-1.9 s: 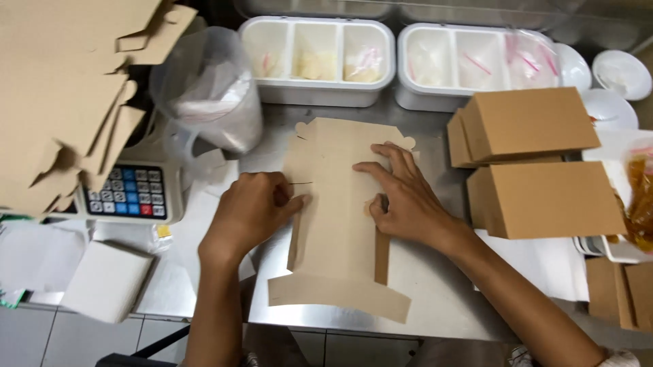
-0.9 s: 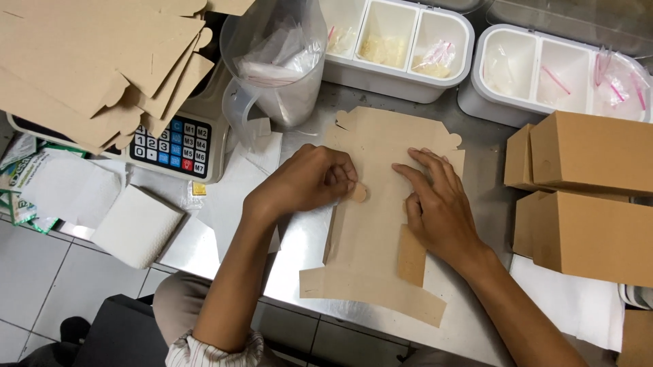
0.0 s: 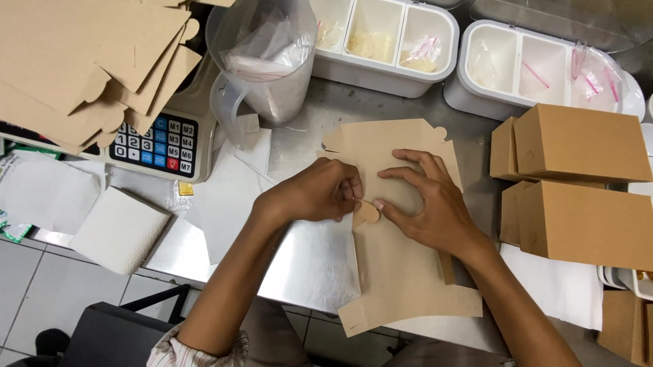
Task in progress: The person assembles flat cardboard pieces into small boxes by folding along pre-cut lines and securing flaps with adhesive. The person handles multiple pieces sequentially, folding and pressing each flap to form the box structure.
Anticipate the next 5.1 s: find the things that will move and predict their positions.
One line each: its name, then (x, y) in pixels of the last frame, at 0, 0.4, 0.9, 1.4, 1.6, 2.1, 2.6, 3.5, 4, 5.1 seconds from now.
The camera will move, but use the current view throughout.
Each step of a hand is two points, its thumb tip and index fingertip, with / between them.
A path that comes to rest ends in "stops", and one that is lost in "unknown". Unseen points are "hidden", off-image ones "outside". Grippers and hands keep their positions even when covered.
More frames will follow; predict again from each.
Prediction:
flat brown cardboard box blank: (398, 222) (395, 220) (397, 218) (398, 219) (397, 219) (398, 222) (398, 222) (397, 223) (378, 216) (352, 215)
left hand: (350, 207)/(356, 202) (346, 199)/(353, 182) (348, 219)/(356, 183) (350, 211)/(357, 182) (349, 202)/(356, 181) (351, 222)/(358, 183) (350, 205)/(356, 184) (352, 231)/(360, 184) (389, 198)/(367, 158) (371, 218)/(354, 163)
right hand: (383, 207)/(381, 179) (379, 213)/(378, 176) (378, 213)/(378, 177) (378, 212)/(378, 176) (379, 212)/(378, 176) (381, 212)/(382, 178) (381, 213)/(381, 178) (399, 195)/(390, 175) (426, 206)/(412, 188) (399, 234)/(390, 188)

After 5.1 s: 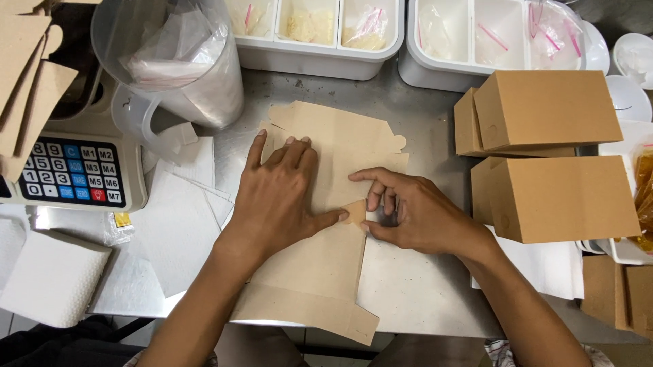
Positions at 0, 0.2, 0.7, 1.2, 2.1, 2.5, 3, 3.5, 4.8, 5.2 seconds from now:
left hand: (338, 216)/(312, 158) (338, 217)/(312, 158) (337, 216)/(312, 157) (339, 216)/(312, 158) (338, 216)/(311, 159) (338, 216)/(311, 158) (337, 216)/(310, 158) (330, 170)/(315, 153) (149, 166)/(254, 178) (262, 236)/(251, 196)
right hand: (368, 230)/(354, 181) (368, 221)/(356, 179) (371, 201)/(359, 170) (371, 204)/(361, 170) (368, 233)/(354, 178) (371, 222)/(355, 174) (371, 208)/(358, 172) (378, 227)/(357, 207) (379, 188)/(380, 183) (379, 209)/(385, 202)

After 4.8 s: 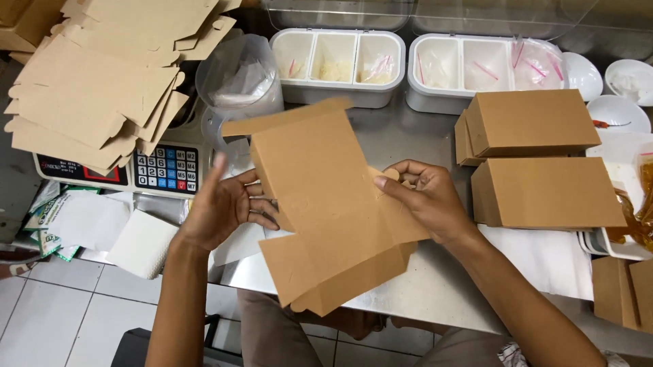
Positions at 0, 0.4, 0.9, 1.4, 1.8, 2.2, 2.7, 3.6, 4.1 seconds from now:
flat brown cardboard box blank: (326, 206) (331, 210) (331, 203) (341, 200) (337, 208) stops
left hand: (216, 155)/(284, 175) (288, 218)/(282, 190) (292, 198)/(282, 182) (300, 196)/(288, 179) (301, 186)/(280, 180) (302, 195)/(287, 146) (367, 215)/(369, 206) (365, 211)/(360, 210) (364, 211)/(358, 210)
right hand: (379, 182)/(381, 180) (382, 203)/(388, 198) (379, 191)/(383, 195) (385, 189)/(392, 180) (390, 207)/(381, 170) (388, 218)/(385, 180) (398, 188)/(388, 176) (387, 225)/(388, 217) (387, 219)/(389, 212)

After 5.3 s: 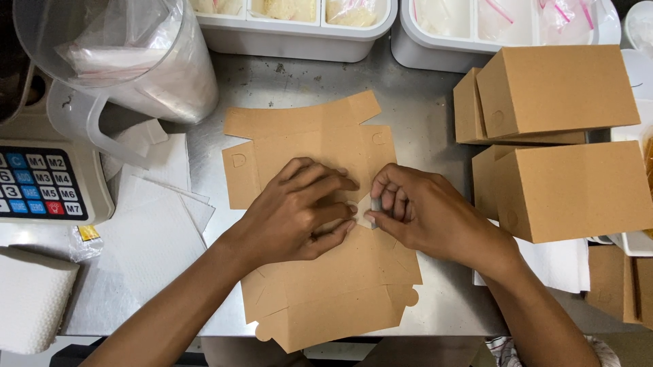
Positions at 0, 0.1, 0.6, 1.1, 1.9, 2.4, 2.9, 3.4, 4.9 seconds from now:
flat brown cardboard box blank: (317, 220) (318, 220) (318, 221) (319, 220) (326, 228) (327, 233) (325, 231) (326, 232) (323, 226)
left hand: (350, 222)/(344, 219) (350, 222)/(343, 219) (351, 222)/(341, 220) (350, 224)/(340, 221) (331, 233)/(342, 217) (242, 258)/(238, 234) (264, 254)/(257, 231) (271, 258)/(252, 227) (276, 231)/(278, 190)
right hand: (379, 218)/(376, 201) (380, 222)/(376, 201) (378, 219)/(376, 200) (380, 199)/(377, 188) (376, 218)/(379, 184) (377, 233)/(315, 205) (377, 233)/(309, 210) (378, 232)/(313, 210) (390, 233)/(295, 227)

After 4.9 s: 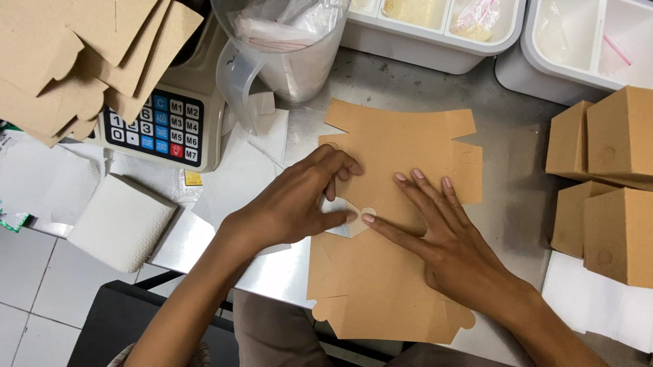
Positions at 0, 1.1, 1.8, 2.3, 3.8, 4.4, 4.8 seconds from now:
left hand: (349, 218)/(360, 179) (350, 224)/(357, 185) (345, 203)/(356, 183) (350, 211)/(359, 183) (348, 213)/(362, 184) (349, 211)/(361, 183) (352, 237)/(364, 180)

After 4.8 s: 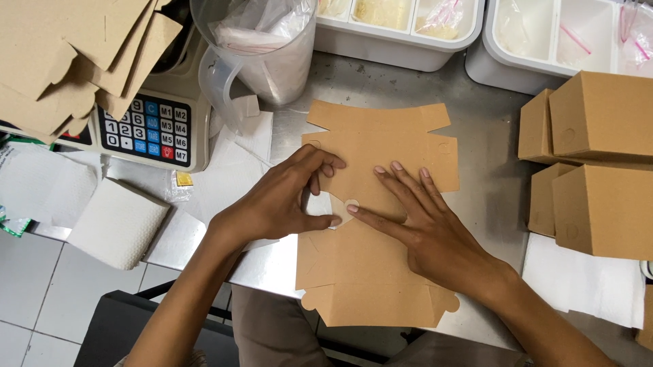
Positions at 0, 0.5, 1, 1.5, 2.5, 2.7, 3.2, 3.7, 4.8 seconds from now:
flat brown cardboard box blank: (377, 214) (378, 213) (381, 225) (363, 267) (387, 215) (382, 214) (359, 225) (359, 221) (362, 231)
left hand: (336, 226)/(345, 172) (339, 224)/(352, 193) (323, 230)/(333, 225) (269, 234)/(257, 201) (405, 252)/(417, 213) (400, 254)/(410, 217) (392, 275)/(394, 228) (395, 276)/(392, 228) (392, 273)/(397, 236)
right hand: (436, 236)/(353, 207) (458, 222)/(404, 186) (445, 224)/(431, 209) (472, 231)/(478, 212) (433, 213)/(434, 237) (435, 212)/(429, 208) (406, 236)/(394, 166) (400, 226)/(391, 168) (405, 240)/(396, 171)

